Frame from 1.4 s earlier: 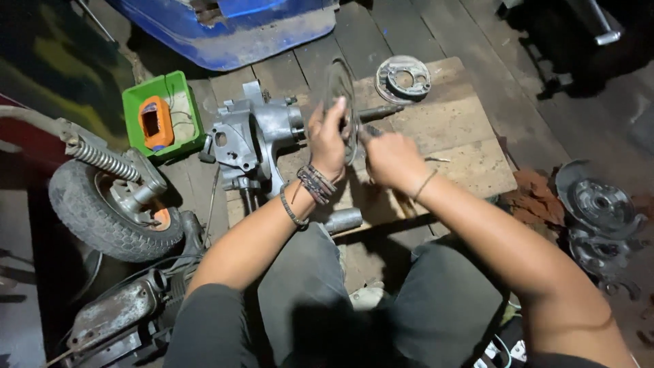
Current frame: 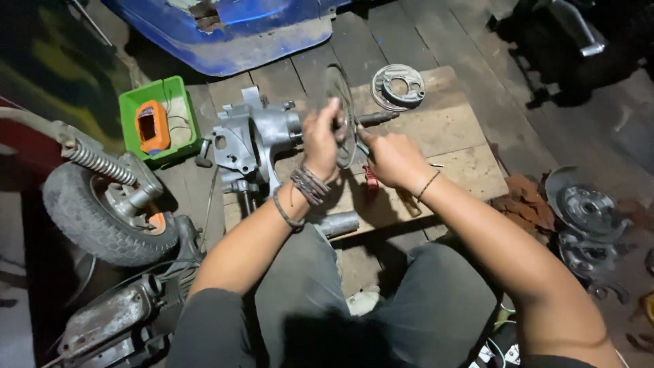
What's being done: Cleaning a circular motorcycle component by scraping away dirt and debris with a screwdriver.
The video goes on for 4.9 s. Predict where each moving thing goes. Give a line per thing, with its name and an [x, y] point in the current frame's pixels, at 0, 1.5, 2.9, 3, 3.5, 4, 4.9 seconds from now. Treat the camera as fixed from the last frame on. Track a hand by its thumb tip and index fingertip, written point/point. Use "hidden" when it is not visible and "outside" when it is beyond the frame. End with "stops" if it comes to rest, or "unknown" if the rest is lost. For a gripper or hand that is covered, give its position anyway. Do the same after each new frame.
left hand: [335, 98]/[340, 116] [325, 92]/[331, 115] [321, 90]/[324, 113] [334, 100]/[332, 121] [324, 95]/[327, 116] [342, 101]/[339, 122] [324, 100]/[325, 119]
right hand: [367, 161]/[360, 137] [367, 174]/[361, 161] [376, 174]/[367, 160] [375, 153]/[366, 138] [376, 171]/[364, 157] [376, 152]/[370, 141] [374, 164]/[361, 140]

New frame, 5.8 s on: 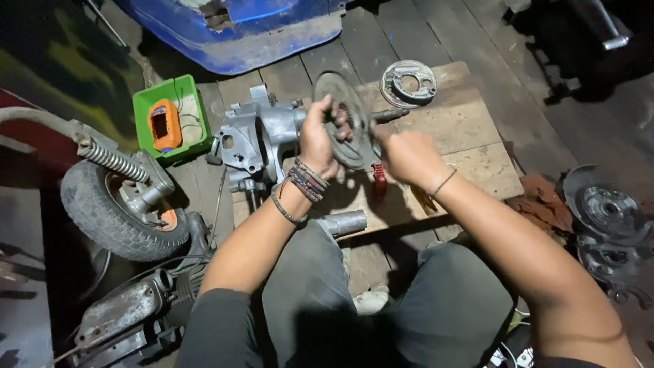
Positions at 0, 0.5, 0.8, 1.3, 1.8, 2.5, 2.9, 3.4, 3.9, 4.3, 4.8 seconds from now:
round gray metal brake backing plate: [342, 121] [347, 116] [353, 121] [349, 117] [360, 124] [351, 109] [348, 109] [364, 119] [357, 118] [361, 118] [366, 126]
screwdriver with amber handle: [403, 167] [405, 151] [405, 146] [409, 135] [407, 128] [420, 122] [420, 124] [421, 122] [423, 124] [425, 124] [421, 121]
left hand: [328, 92]/[331, 112] [327, 91]/[333, 111] [336, 94]/[341, 115] [321, 86]/[332, 107] [344, 94]/[350, 115] [313, 87]/[330, 104] [312, 74]/[341, 86] [325, 83]/[351, 95] [320, 84]/[338, 95] [329, 90]/[349, 106] [322, 81]/[347, 97]
right hand: [382, 155]/[374, 136] [390, 141]/[378, 113] [392, 141]/[379, 109] [402, 129]/[385, 111] [401, 120]/[389, 107] [408, 114]/[402, 103] [404, 122]/[404, 113] [408, 119]/[402, 103] [410, 122]/[405, 113] [411, 116]/[403, 105] [413, 105]/[408, 112]

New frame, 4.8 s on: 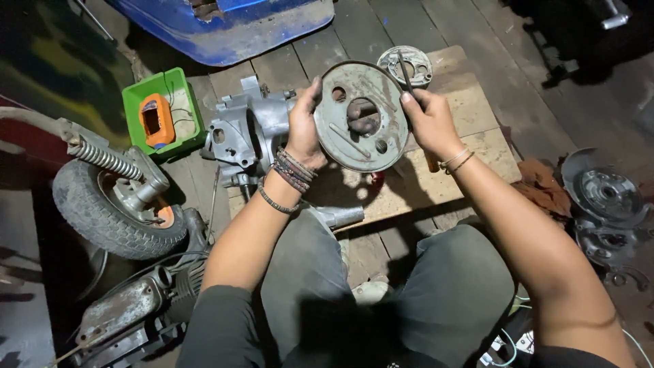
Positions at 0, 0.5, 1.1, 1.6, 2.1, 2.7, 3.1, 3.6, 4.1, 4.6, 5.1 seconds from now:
round gray metal brake backing plate: [361, 117] [367, 85] [312, 72] [319, 74] [331, 89] [333, 101] [331, 110] [343, 112] [353, 118] [346, 99] [331, 97]
screwdriver with amber handle: [417, 110] [419, 114] [399, 134] [393, 152] [386, 156] [379, 172] [379, 171] [386, 162] [385, 155] [379, 169] [379, 173]
left hand: [313, 70]/[340, 86] [336, 91]/[348, 77] [261, 81]/[307, 87] [280, 88]/[317, 82] [307, 93]/[338, 89] [323, 91]/[322, 78] [319, 76]/[310, 69] [328, 77]/[315, 77] [353, 77]/[337, 81] [340, 94]/[345, 76] [326, 86]/[327, 72]
right hand: [409, 94]/[404, 102] [416, 83]/[409, 95] [383, 110]/[406, 129] [380, 119]/[381, 138] [372, 123]/[372, 139] [366, 139]/[366, 152] [365, 143]/[368, 153] [372, 132]/[374, 143] [367, 122]/[369, 131] [363, 134]/[365, 147] [366, 146]/[365, 157]

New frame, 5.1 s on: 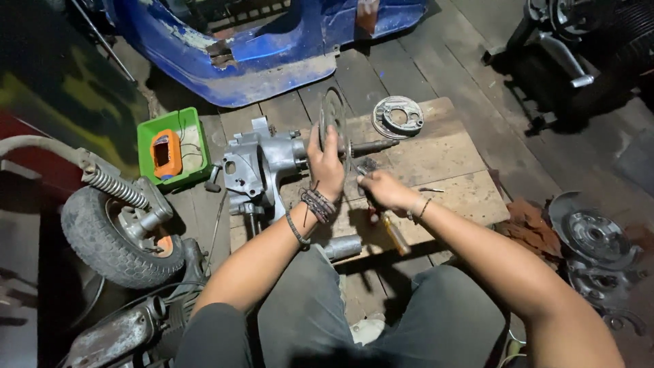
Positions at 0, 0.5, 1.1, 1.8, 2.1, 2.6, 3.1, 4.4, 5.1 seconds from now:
round gray metal brake backing plate: [335, 135] [345, 137] [354, 134] [350, 132] [355, 137] [314, 119] [317, 119] [333, 130] [345, 134]
screwdriver with amber handle: [377, 206] [376, 199] [380, 198] [377, 198] [378, 192] [376, 197] [377, 195] [403, 164] [434, 153]
left hand: [331, 126]/[332, 114] [349, 130]/[348, 115] [359, 135]/[353, 121] [356, 135]/[357, 124] [356, 132]/[351, 123] [295, 114]/[319, 121] [294, 118]/[315, 128] [291, 123]/[306, 117] [319, 121]/[328, 108]
right hand: [365, 181]/[364, 191] [361, 167]/[366, 179] [365, 170]/[368, 180] [360, 166]/[364, 179] [368, 156]/[371, 169] [362, 170]/[366, 184] [360, 168]/[367, 184] [401, 144]/[394, 158] [416, 145]/[411, 140]

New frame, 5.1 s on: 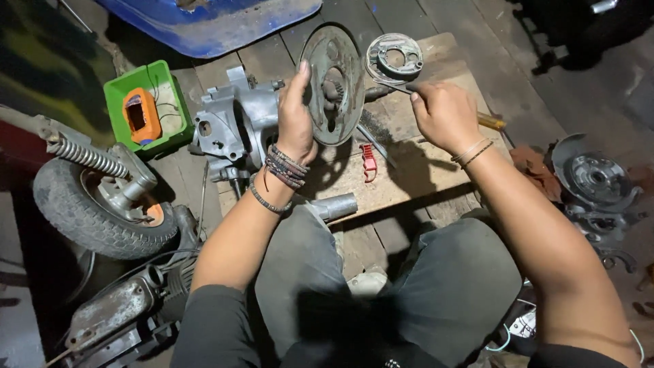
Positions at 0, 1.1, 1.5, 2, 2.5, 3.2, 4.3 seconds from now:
round gray metal brake backing plate: [333, 85] [340, 94] [339, 94] [335, 92] [344, 93] [337, 92] [340, 100]
screwdriver with amber handle: [435, 102] [434, 105] [441, 104] [443, 94] [432, 99] [413, 119] [423, 111]
left hand: [301, 70]/[312, 54] [313, 58]/[335, 73] [305, 64]/[328, 73] [320, 73]/[339, 90] [350, 88]/[354, 79] [338, 80]/[346, 81] [332, 81]/[341, 84]
right hand: [415, 94]/[409, 88] [411, 105]/[420, 94] [416, 104]/[423, 93] [414, 96]/[411, 95] [407, 102]/[401, 102] [390, 121]/[380, 124] [397, 112]/[392, 114]

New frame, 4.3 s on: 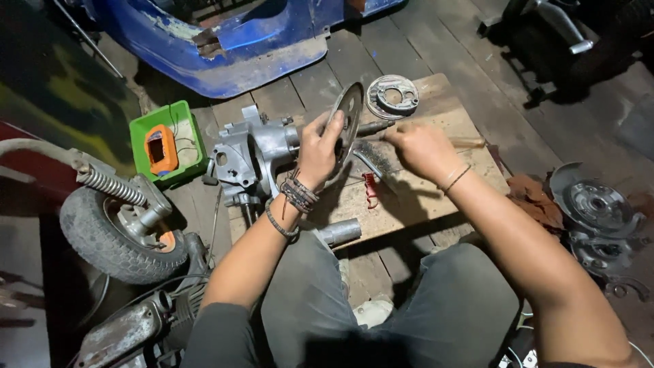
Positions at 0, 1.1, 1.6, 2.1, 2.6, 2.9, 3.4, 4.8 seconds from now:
round gray metal brake backing plate: [343, 131] [351, 127] [354, 130] [356, 131] [351, 136] [350, 133] [345, 135] [361, 142]
screwdriver with amber handle: [419, 140] [430, 131] [420, 144] [425, 149] [427, 139] [425, 134] [423, 143] [426, 133]
left hand: [335, 115]/[344, 117] [355, 121]/[360, 124] [357, 118]/[362, 125] [350, 124]/[353, 128] [349, 119]/[357, 133] [336, 112]/[350, 119] [313, 97]/[337, 109] [314, 99]/[358, 116]
right hand: [396, 141]/[391, 143] [406, 126]/[404, 123] [399, 146]/[399, 143] [403, 142]/[399, 136] [401, 133]/[395, 126] [403, 131]/[400, 122] [404, 140]/[397, 138] [405, 132]/[397, 118]

